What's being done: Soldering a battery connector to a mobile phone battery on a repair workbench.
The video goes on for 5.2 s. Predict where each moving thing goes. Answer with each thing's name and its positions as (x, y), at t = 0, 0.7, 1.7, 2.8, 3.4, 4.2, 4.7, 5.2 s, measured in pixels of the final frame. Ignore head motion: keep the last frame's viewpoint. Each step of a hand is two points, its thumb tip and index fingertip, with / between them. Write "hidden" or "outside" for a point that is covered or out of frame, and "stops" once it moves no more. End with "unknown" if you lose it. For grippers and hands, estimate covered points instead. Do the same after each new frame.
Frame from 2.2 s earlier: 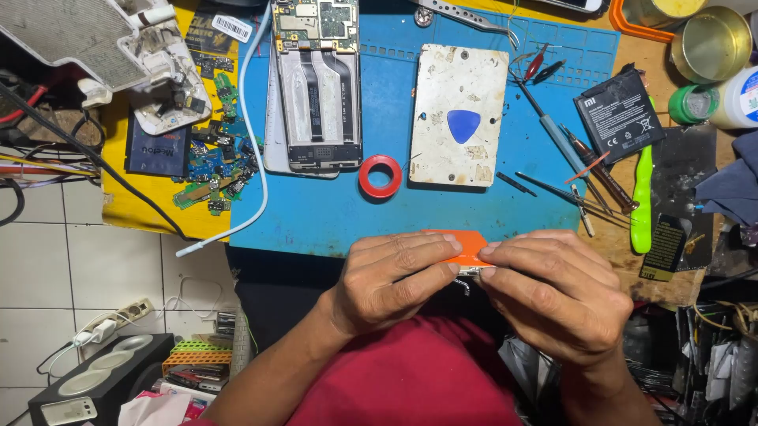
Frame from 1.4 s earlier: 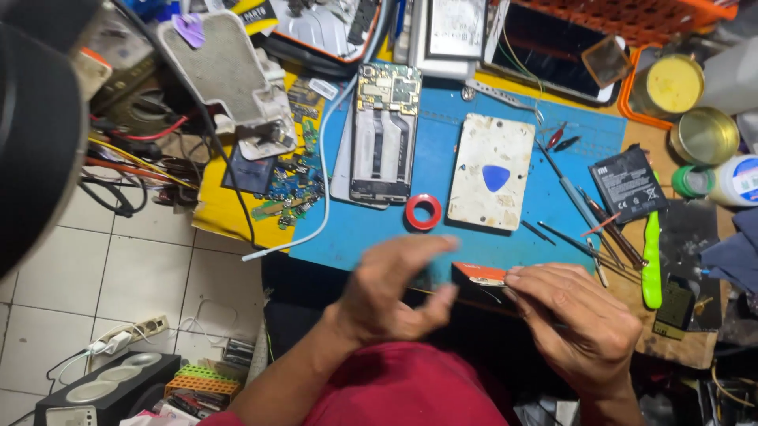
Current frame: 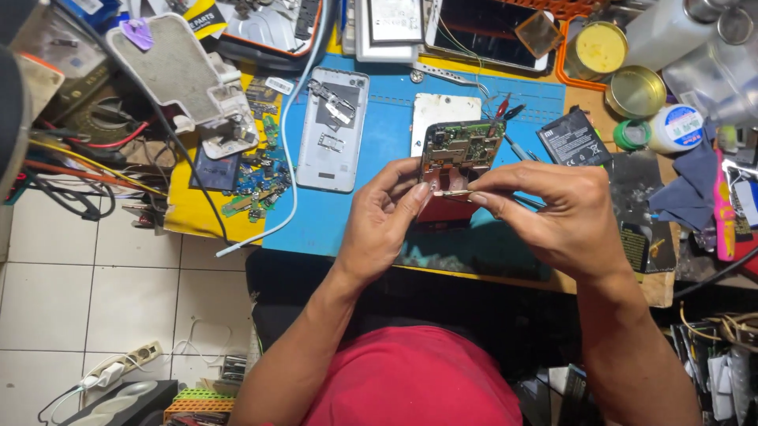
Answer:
orange Mi battery: (448, 207) (452, 209) (447, 210) (450, 216) (450, 214) (452, 217) (445, 225) (446, 215)
opened phone with exposed circuit board: (455, 169) (453, 180) (446, 181) stops
small battery connector strip: (451, 193) (452, 191) (443, 189) (446, 197) (442, 193) (448, 198) (440, 206) (441, 207)
left hand: (428, 189)/(433, 165) (438, 197)/(414, 154) (420, 188)/(406, 145) (432, 206)/(426, 198) (431, 200)/(424, 203) (439, 209)/(428, 195) (446, 217)/(427, 194) (446, 219)/(432, 189)
right hand: (472, 196)/(473, 190) (464, 190)/(465, 181) (458, 189)/(462, 180) (458, 200)/(457, 187) (454, 195)/(455, 183) (470, 199)/(462, 189) (460, 207)/(457, 197) (479, 199)/(462, 192)

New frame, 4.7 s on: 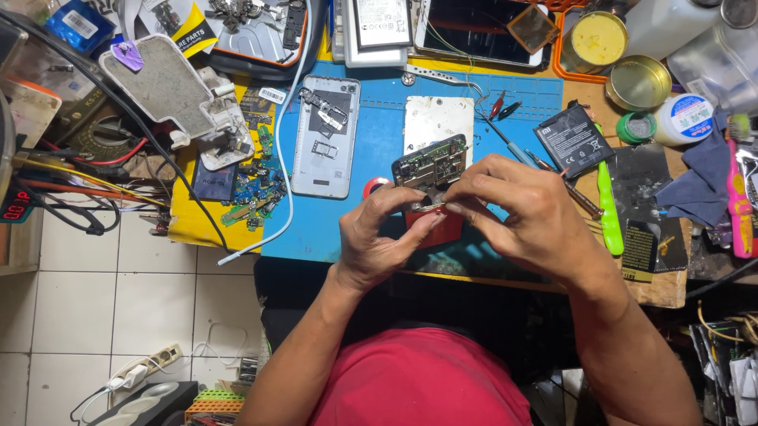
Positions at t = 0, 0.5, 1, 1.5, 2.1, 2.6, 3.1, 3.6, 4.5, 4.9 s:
orange Mi battery: (436, 226) (436, 216) (438, 219) (440, 214) (441, 212) (440, 220) (449, 237) (479, 193) (438, 263) (435, 262)
opened phone with exposed circuit board: (432, 186) (433, 182) (434, 185) (434, 182) (432, 178) (436, 187) (411, 185) (318, 145) (321, 154) (321, 154)
small battery connector strip: (430, 207) (430, 208) (433, 208) (436, 199) (436, 189) (441, 205) (464, 243) (484, 224) (440, 296) (443, 297)
left hand: (438, 217)/(416, 195) (438, 219)/(421, 190) (438, 217)/(426, 199) (429, 206)/(427, 200) (427, 196)/(425, 194) (433, 212)/(433, 207) (393, 182)/(405, 170) (300, 127)/(282, 84) (412, 299)/(425, 290) (435, 297)/(435, 303)
right hand: (449, 208)/(446, 197) (468, 199)/(450, 192) (467, 208)/(449, 198) (453, 203)/(449, 191) (453, 190)/(447, 183) (459, 205)/(453, 196) (490, 236)/(493, 231) (515, 210)/(508, 216) (470, 283)/(457, 286) (460, 295)/(449, 294)

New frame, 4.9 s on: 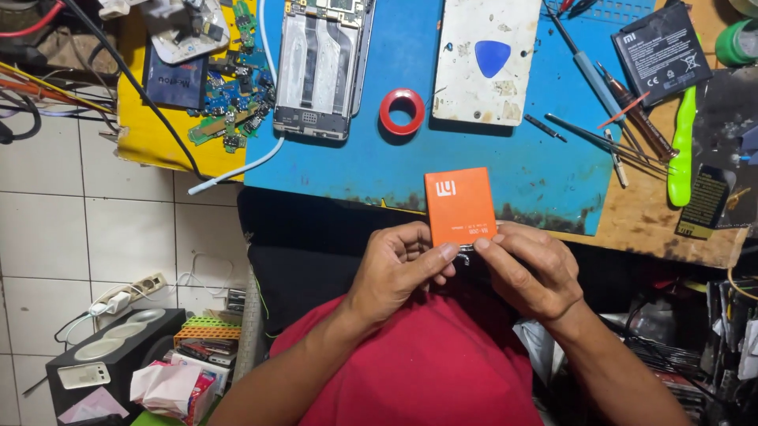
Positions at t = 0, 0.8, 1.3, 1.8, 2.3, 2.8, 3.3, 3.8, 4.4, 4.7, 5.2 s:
orange Mi battery: (459, 207) (456, 195) stops
small battery connector strip: (465, 250) (462, 236) stops
left hand: (456, 249)/(453, 255) (454, 237)/(450, 239) (456, 236)/(448, 240) (453, 235)/(448, 237) (451, 235)/(446, 235) (443, 234)/(448, 234) (448, 242)/(448, 234) (446, 237)/(446, 234) (439, 232)/(444, 237) (444, 238)/(445, 236) (446, 239)/(447, 235)
right hand: (488, 249)/(475, 247) (480, 229)/(476, 231) (476, 229)/(473, 233) (471, 232)/(467, 236) (466, 232)/(465, 240) stops

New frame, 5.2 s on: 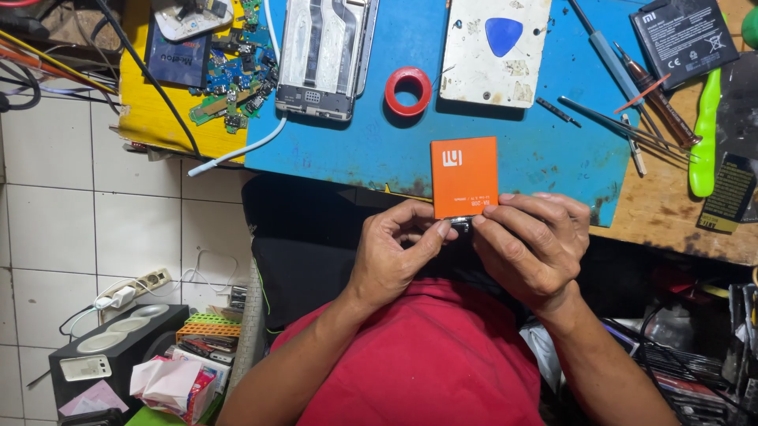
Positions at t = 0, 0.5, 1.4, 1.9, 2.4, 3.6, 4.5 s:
orange Mi battery: (465, 178) (465, 177) (465, 178) (465, 179) (478, 180) (541, 158) (514, 150)
small battery connector strip: (462, 221) (463, 219) (462, 224) (463, 231) (507, 232) (622, 169) (576, 142)
left hand: (450, 226)/(452, 223) (448, 226)/(451, 222) (448, 229)/(449, 226) (444, 231)/(447, 224) (452, 207)/(479, 180) (538, 206)/(564, 130) (509, 134)/(521, 112)
right hand: (474, 216)/(475, 230) (478, 214)/(480, 223) (476, 218)/(481, 224) (482, 229)/(484, 235) (524, 234)/(538, 237) (630, 180)/(648, 180) (585, 155)/(603, 152)

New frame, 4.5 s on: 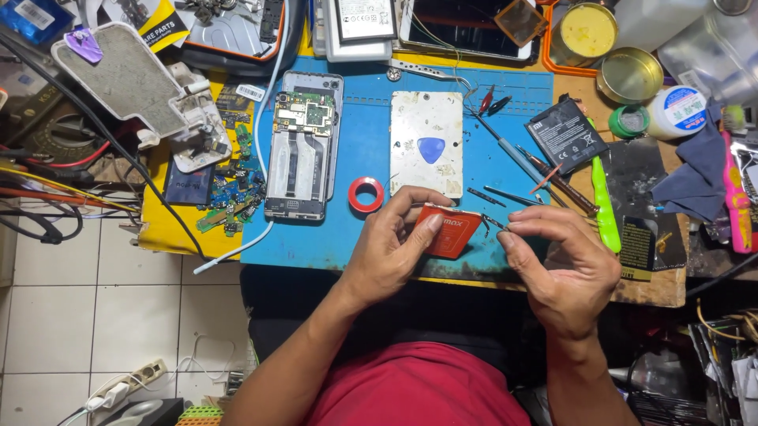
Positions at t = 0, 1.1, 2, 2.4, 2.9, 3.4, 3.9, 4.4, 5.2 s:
orange Mi battery: (448, 232) (451, 232) (455, 234) (456, 235) (455, 234) (454, 234) (452, 233) (407, 250) (424, 256)
small battery connector strip: (493, 222) (450, 232) (456, 234) (457, 234) (456, 231) (456, 232) (455, 232) (479, 233) (476, 232)
left hand: (440, 221)/(449, 203) (432, 223)/(446, 216) (438, 225)/(441, 224) (438, 225)/(442, 226) (439, 223)/(445, 220) (438, 223)/(445, 221) (435, 222)/(443, 218) (404, 219)/(408, 210) (457, 251)/(444, 210)
right hand: (502, 231)/(513, 229) (465, 231)/(471, 236) (472, 234)/(479, 234) (472, 234)/(480, 235) (472, 232)/(479, 231) (474, 234)/(480, 233) (471, 234)/(477, 233) (497, 237)/(500, 240) (489, 238)/(493, 238)

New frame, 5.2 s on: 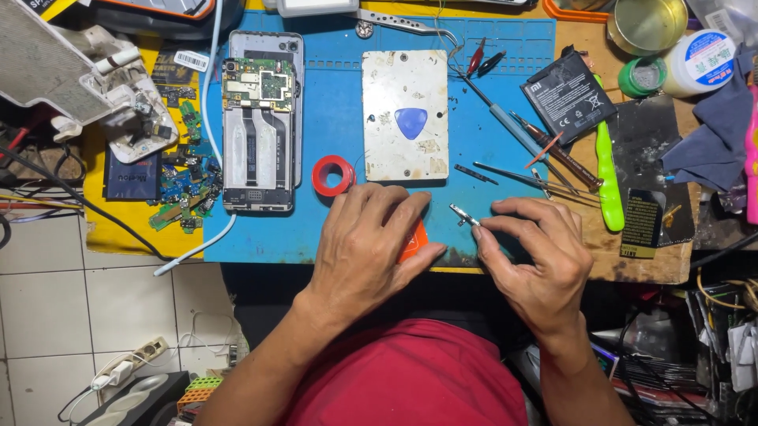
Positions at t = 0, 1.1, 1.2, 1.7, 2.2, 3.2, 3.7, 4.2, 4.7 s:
orange Mi battery: (410, 239) (357, 218) stops
small battery connector strip: (464, 217) (472, 208) (468, 208) (465, 220) (464, 228) stops
left hand: (443, 240)/(427, 195) (424, 236)/(436, 214) (428, 235)/(433, 213) (461, 234)/(452, 223) (460, 234)/(452, 230) (446, 229)/(449, 238) (443, 232)/(448, 236) (439, 229)/(446, 233) (436, 228)/(441, 233)
right hand: (479, 223)/(483, 224) (494, 212)/(485, 197) (474, 218)/(470, 189) (472, 216)/(471, 211) (484, 229)/(460, 213) (472, 231)/(471, 219) (468, 230)/(468, 218) (467, 232)/(472, 221) (468, 228)/(475, 221)

